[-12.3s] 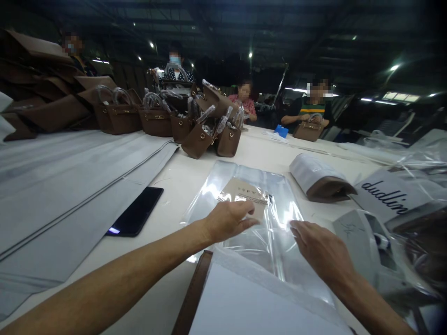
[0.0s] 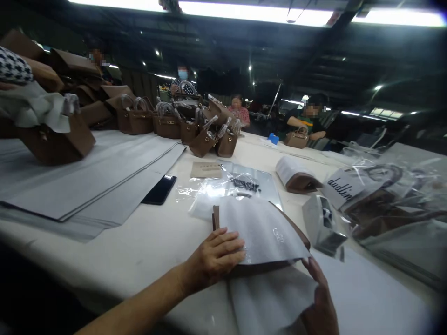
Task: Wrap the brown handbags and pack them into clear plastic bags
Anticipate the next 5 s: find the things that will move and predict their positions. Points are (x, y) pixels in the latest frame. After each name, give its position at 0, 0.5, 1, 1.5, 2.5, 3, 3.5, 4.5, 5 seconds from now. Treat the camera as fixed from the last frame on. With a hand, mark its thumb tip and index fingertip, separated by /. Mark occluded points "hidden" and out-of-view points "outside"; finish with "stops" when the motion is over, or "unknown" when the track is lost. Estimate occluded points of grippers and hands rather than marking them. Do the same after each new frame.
left hand: (236, 261)/(247, 258) (239, 255)/(248, 254) (230, 255)/(234, 238) (253, 267)/(264, 241) (278, 274)/(289, 267) (281, 267)/(298, 260) (286, 276)/(298, 272) (284, 270)/(295, 270) (285, 268)/(295, 271)
right hand: (299, 284)/(311, 261) (296, 266)/(292, 260) (285, 281)/(284, 276) (284, 271)/(285, 269) (292, 275)/(291, 263) (302, 266)/(306, 268) (301, 259)/(310, 257) (353, 223)/(350, 223) (353, 231)/(354, 236)

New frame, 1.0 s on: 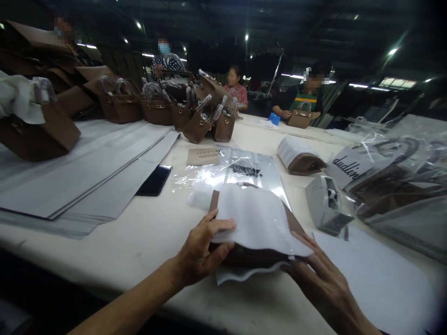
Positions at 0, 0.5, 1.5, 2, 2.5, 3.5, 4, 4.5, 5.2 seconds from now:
brown handbag: (255, 228) (257, 228) (256, 228) (264, 230) (262, 228) (254, 224) (254, 224) (255, 227) (258, 228)
white foam wrapping sheet: (255, 220) (264, 221) (260, 225) (269, 225) (266, 225) (257, 220) (257, 220) (257, 222) (255, 225)
strip of clear tape: hidden hidden hidden hidden hidden hidden (356, 224) (366, 231) (297, 265)
left hand: (229, 249)/(232, 231) (255, 258)/(266, 231) (282, 264)/(294, 255) (285, 256)/(304, 249) (290, 265)/(303, 260) (288, 259)/(299, 258) (289, 257)/(300, 258) (291, 257)/(295, 259) (284, 258)/(306, 257)
right hand: (288, 269)/(288, 264) (288, 259)/(290, 258) (297, 263)/(296, 252) (308, 254)/(312, 255) (306, 246)/(316, 244) (360, 203)/(357, 204) (361, 212)/(362, 217) (360, 238)/(357, 245) (300, 265)/(298, 266)

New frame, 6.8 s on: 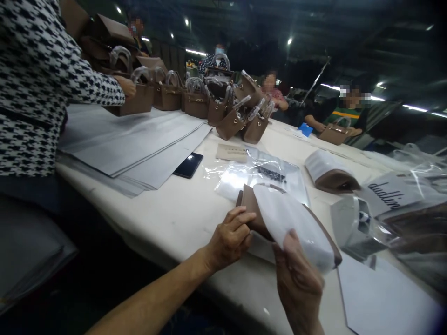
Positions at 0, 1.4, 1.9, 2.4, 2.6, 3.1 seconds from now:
brown handbag: (286, 228) (279, 222) (279, 224) (287, 223) stops
white foam wrapping sheet: (292, 226) (274, 225) (272, 227) (285, 226) stops
strip of clear tape: hidden (379, 247) (379, 255) (320, 259) (257, 247) (256, 244)
left hand: (250, 234)/(251, 237) (246, 227)/(257, 219) (246, 226)/(259, 218) (247, 234)/(256, 222) (247, 235)/(253, 230) (247, 235)/(259, 241)
right hand: (275, 250)/(276, 234) (388, 224)/(385, 229) (384, 246)/(385, 253) (315, 267)/(309, 269) (265, 256)/(260, 262) (258, 250)/(254, 252)

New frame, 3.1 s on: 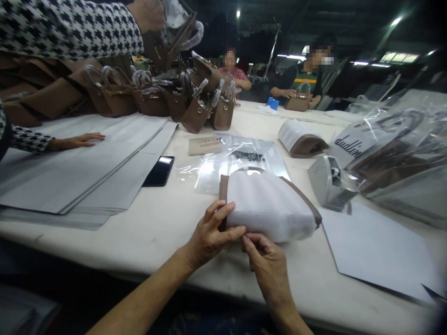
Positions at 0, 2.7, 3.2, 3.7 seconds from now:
brown handbag: (267, 207) (321, 153) (254, 195) (253, 209)
white foam wrapping sheet: (269, 207) (330, 156) (260, 194) (261, 207)
left hand: (231, 229)/(243, 232) (225, 1)/(234, 57) (230, 183)/(225, 176) (199, 192)/(199, 185)
right hand: (244, 241)/(243, 243) outside unknown

